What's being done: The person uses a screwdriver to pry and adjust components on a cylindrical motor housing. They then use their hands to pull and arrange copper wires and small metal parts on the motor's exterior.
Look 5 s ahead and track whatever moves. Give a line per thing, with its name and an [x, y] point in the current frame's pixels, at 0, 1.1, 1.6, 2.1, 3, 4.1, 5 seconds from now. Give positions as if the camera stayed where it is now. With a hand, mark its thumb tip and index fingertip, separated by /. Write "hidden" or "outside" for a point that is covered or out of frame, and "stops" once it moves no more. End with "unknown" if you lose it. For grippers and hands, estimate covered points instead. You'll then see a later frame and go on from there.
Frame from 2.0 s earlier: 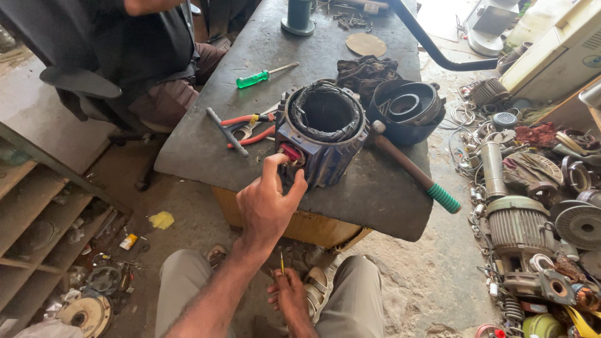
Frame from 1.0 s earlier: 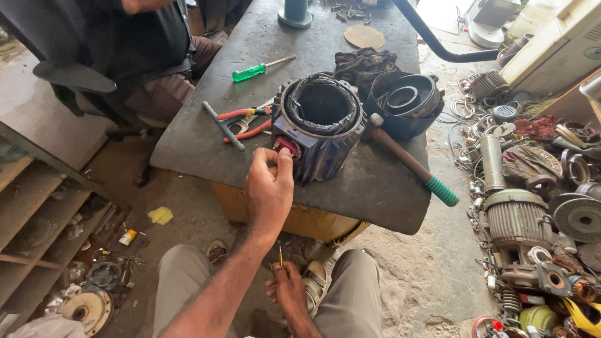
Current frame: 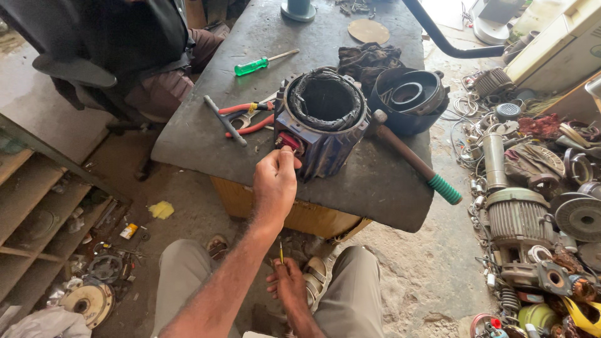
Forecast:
left hand: [287, 147]/[294, 165] [292, 147]/[290, 162] [298, 152]/[286, 156] [289, 149]/[290, 163] [301, 152]/[293, 160] [280, 166]/[289, 179] [278, 183]/[279, 189]
right hand: [279, 263]/[273, 264] [280, 263]/[275, 264] [278, 264]/[273, 267] [281, 264]/[276, 266] [281, 263]/[276, 264] [282, 263]/[277, 264] [289, 260]/[284, 257]

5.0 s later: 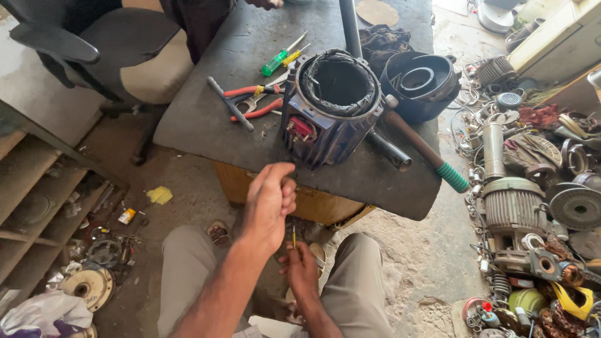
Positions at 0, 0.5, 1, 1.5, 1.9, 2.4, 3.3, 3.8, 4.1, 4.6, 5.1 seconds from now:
small yellow screwdriver: [294, 241] [328, 157] [332, 149] [328, 148] [329, 148] [322, 153] [338, 169] [333, 135] [339, 138] [348, 142] [335, 134]
left hand: [288, 167]/[288, 173] [284, 250]/[287, 253] [286, 247]/[289, 251] [289, 247]/[291, 251] [290, 247]/[291, 250] [295, 248]/[297, 253] [285, 252]/[284, 257] [288, 251]/[285, 257] [288, 250]/[286, 256] stops
right hand: [291, 245]/[286, 242] [326, 166]/[327, 157] [331, 158]/[331, 149] [330, 155]/[327, 151] [334, 154]/[329, 151] [323, 160]/[316, 155] [329, 171]/[335, 161] [330, 135]/[326, 132] [339, 154]/[335, 155] [344, 144]/[348, 134] [333, 142]/[324, 131]

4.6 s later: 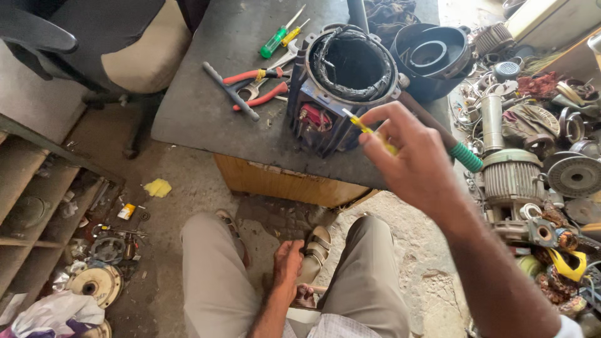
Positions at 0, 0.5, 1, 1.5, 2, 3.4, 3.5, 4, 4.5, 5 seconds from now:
small yellow screwdriver: [370, 132] [354, 125] [343, 124] [351, 144] [330, 156] [350, 163] [347, 167] [356, 152] [370, 153] [347, 131]
left hand: [301, 242]/[300, 248] [300, 241]/[300, 246] [300, 239]/[299, 245] [305, 239]/[305, 245] [307, 241]/[308, 247] [304, 243]/[305, 250] [304, 243]/[304, 250] [296, 244]/[296, 251] [293, 246]/[292, 253] [291, 248]/[288, 258]
right hand: [366, 135]/[369, 124] [353, 133]/[342, 122] [364, 128]/[334, 120] [342, 155]/[336, 138] [325, 167]/[325, 151] [337, 170]/[338, 145] [336, 170]/[337, 145] [341, 157]/[339, 142] [353, 153]/[354, 133] [355, 148]/[352, 129]

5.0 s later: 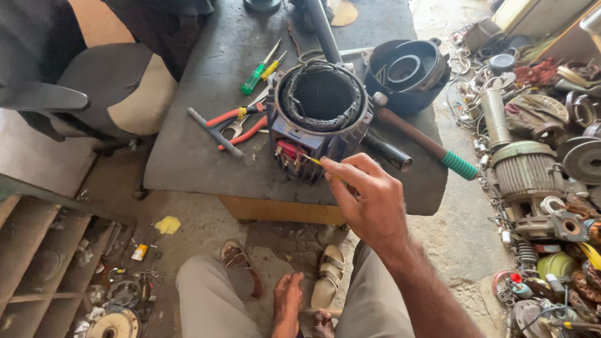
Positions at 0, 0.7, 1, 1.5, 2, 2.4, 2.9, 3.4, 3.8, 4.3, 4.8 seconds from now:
small yellow screwdriver: [318, 163] [314, 162] [325, 170] [314, 165] [336, 173] [336, 168] [333, 177] [337, 175] [326, 178] [337, 173] [322, 181]
left hand: [299, 275]/[297, 285] [304, 274]/[302, 285] [305, 273]/[304, 284] [306, 272]/[308, 280] stops
right hand: [329, 178]/[323, 160] [329, 179]/[317, 160] [323, 174]/[314, 157] [326, 181]/[316, 163] [324, 179]/[319, 161] [321, 178]/[315, 166] [323, 187]/[320, 173] [323, 182]/[319, 166] [318, 190]/[311, 176] [326, 182]/[322, 166] [316, 191]/[309, 176]

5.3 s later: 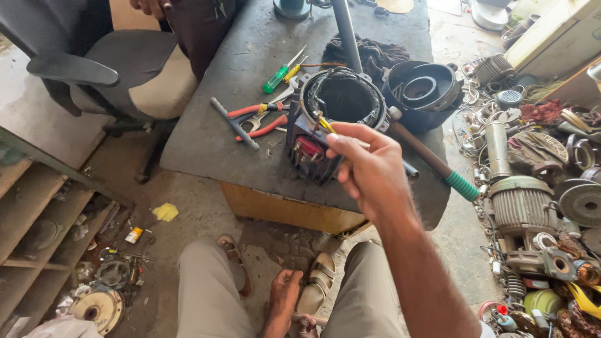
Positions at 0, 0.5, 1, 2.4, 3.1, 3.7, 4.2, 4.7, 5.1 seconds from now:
small yellow screwdriver: [328, 127] [395, 163] [352, 204] [330, 247] [285, 252] [290, 250] stops
small metal nut: hidden hidden hidden hidden [301, 237] hidden hidden [316, 162] [312, 164]
left hand: [299, 273]/[299, 279] [299, 271]/[299, 278] [299, 271]/[299, 277] [290, 227]/[300, 219] [277, 223]/[297, 225] [285, 222]/[308, 225] stops
right hand: [334, 141]/[331, 127] [395, 174]/[392, 160] [360, 212]/[354, 203] [338, 234]/[334, 232] [316, 241]/[318, 228] [306, 243]/[308, 236] [315, 197]/[318, 190] [316, 168]/[321, 160] [312, 170]/[319, 164]

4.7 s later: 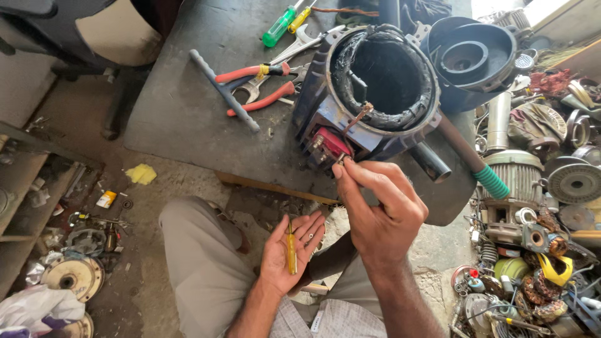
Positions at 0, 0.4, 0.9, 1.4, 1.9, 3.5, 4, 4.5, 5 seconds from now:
right hand: [339, 170]/[349, 161] [333, 173]/[345, 166] [335, 172]/[341, 162] [334, 171]/[335, 163] [326, 167]/[343, 166] [334, 177]/[348, 172] [329, 166]/[343, 163] [330, 183]/[342, 190] [330, 188]/[347, 175]

